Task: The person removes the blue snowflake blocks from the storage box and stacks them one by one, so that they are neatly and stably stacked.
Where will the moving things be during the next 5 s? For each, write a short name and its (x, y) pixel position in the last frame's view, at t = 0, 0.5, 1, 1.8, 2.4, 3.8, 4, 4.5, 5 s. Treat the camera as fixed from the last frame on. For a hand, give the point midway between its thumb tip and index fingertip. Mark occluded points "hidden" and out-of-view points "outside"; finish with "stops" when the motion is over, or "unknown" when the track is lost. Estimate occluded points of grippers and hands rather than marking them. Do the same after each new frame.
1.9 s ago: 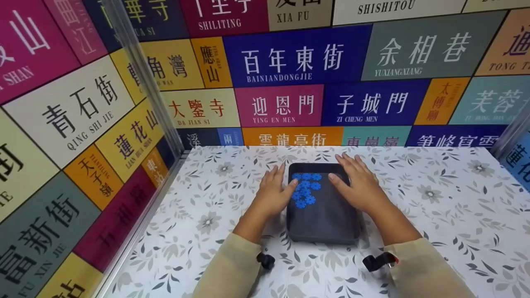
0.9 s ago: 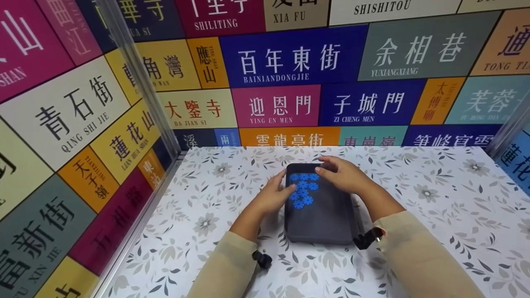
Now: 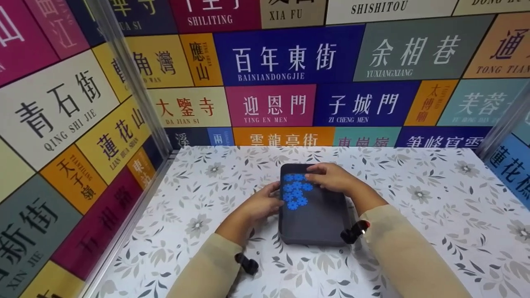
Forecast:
blue snowflake block: (307, 187) (307, 187) (307, 187) (307, 187) (307, 187) (344, 176) (349, 178) (358, 188) (359, 189)
right hand: (312, 170) (311, 172) (313, 176) (312, 182) (312, 184) (351, 168) (355, 171) (364, 181) (366, 183)

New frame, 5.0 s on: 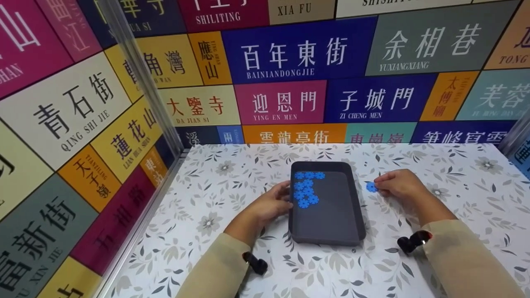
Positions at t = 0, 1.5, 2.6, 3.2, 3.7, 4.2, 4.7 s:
right hand: (379, 180) (338, 167) (325, 170) (325, 171) (324, 172) (324, 165) (333, 159)

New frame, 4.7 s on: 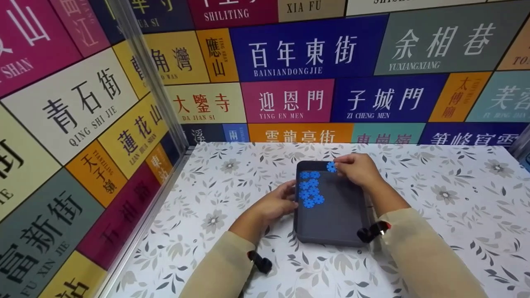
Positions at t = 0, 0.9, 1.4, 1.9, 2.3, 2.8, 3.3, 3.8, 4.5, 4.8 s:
blue snowflake block: (332, 167) (372, 175) (379, 185) stops
right hand: (339, 159) (379, 167) (387, 179) (386, 181) (387, 180) (388, 180) (376, 169) (356, 161) (322, 162) (320, 169)

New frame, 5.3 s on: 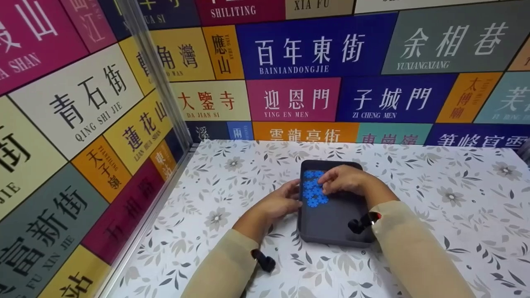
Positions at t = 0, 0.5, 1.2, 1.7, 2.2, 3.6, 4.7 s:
blue snowflake block: (322, 199) (322, 199) (323, 198) (322, 195) (327, 186) (383, 185) (383, 189)
right hand: (326, 185) (328, 194) (329, 195) (327, 186) (332, 178) (390, 177) (391, 180)

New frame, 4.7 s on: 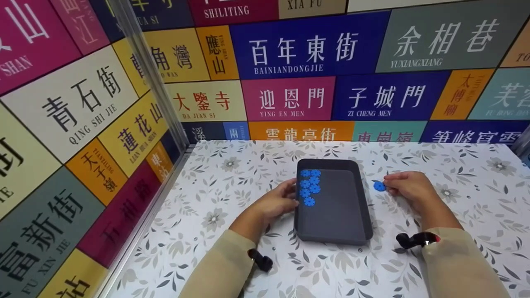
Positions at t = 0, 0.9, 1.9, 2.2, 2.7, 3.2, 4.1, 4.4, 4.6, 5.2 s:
blue snowflake block: (315, 189) (315, 189) (315, 189) (315, 189) (315, 189) (315, 190) (317, 187) (316, 185) (316, 178) (339, 168)
right hand: (387, 178) (368, 167) (325, 165) (323, 169) (321, 181) (321, 185) (323, 178) (323, 176) (323, 169) (346, 160)

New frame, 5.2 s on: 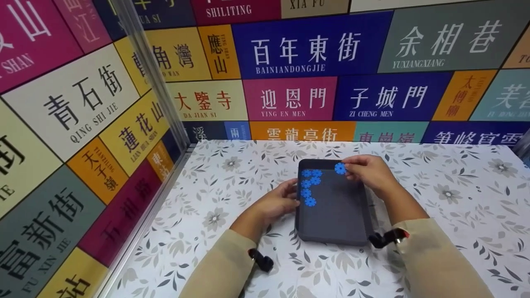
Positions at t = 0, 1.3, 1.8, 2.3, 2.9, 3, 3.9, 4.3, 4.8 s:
blue snowflake block: (340, 168) (381, 185) (381, 186) (381, 186) hidden hidden hidden (381, 186) (381, 186)
right hand: (348, 160) (389, 177) (389, 177) (390, 177) (374, 168) (369, 168) (332, 156) (326, 160) (321, 170)

